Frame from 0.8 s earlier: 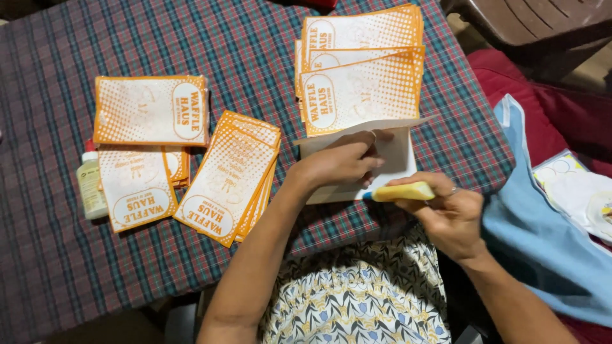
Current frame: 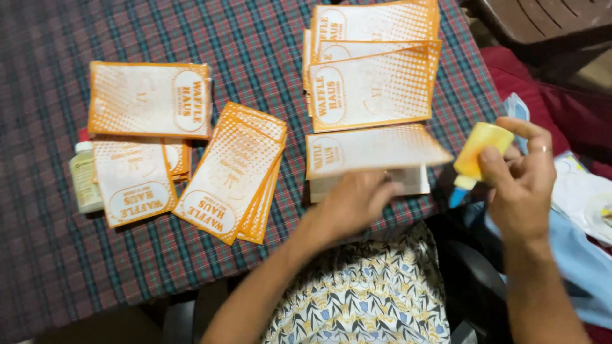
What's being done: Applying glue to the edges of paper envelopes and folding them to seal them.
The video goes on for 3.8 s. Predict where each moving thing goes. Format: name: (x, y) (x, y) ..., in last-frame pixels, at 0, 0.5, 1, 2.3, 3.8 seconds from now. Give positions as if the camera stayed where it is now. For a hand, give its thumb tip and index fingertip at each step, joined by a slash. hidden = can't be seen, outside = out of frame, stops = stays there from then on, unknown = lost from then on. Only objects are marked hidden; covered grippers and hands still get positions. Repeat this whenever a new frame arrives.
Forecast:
orange and white Waffle Haus paper envelope: (371, 155) (371, 161) (368, 160) (369, 164) (367, 94)
orange and white Waffle Haus paper envelope: (228, 178) (228, 178) (228, 178) (228, 178) (244, 166)
left hand: (401, 187)/(397, 191) (345, 199)/(348, 191) (325, 207)/(341, 192) (325, 164)/(321, 132) (222, 180)/(189, 155)
right hand: (487, 149)/(506, 125) (446, 196)/(432, 186) (427, 197)/(419, 186) (427, 198)/(411, 126) (403, 106)/(406, 45)

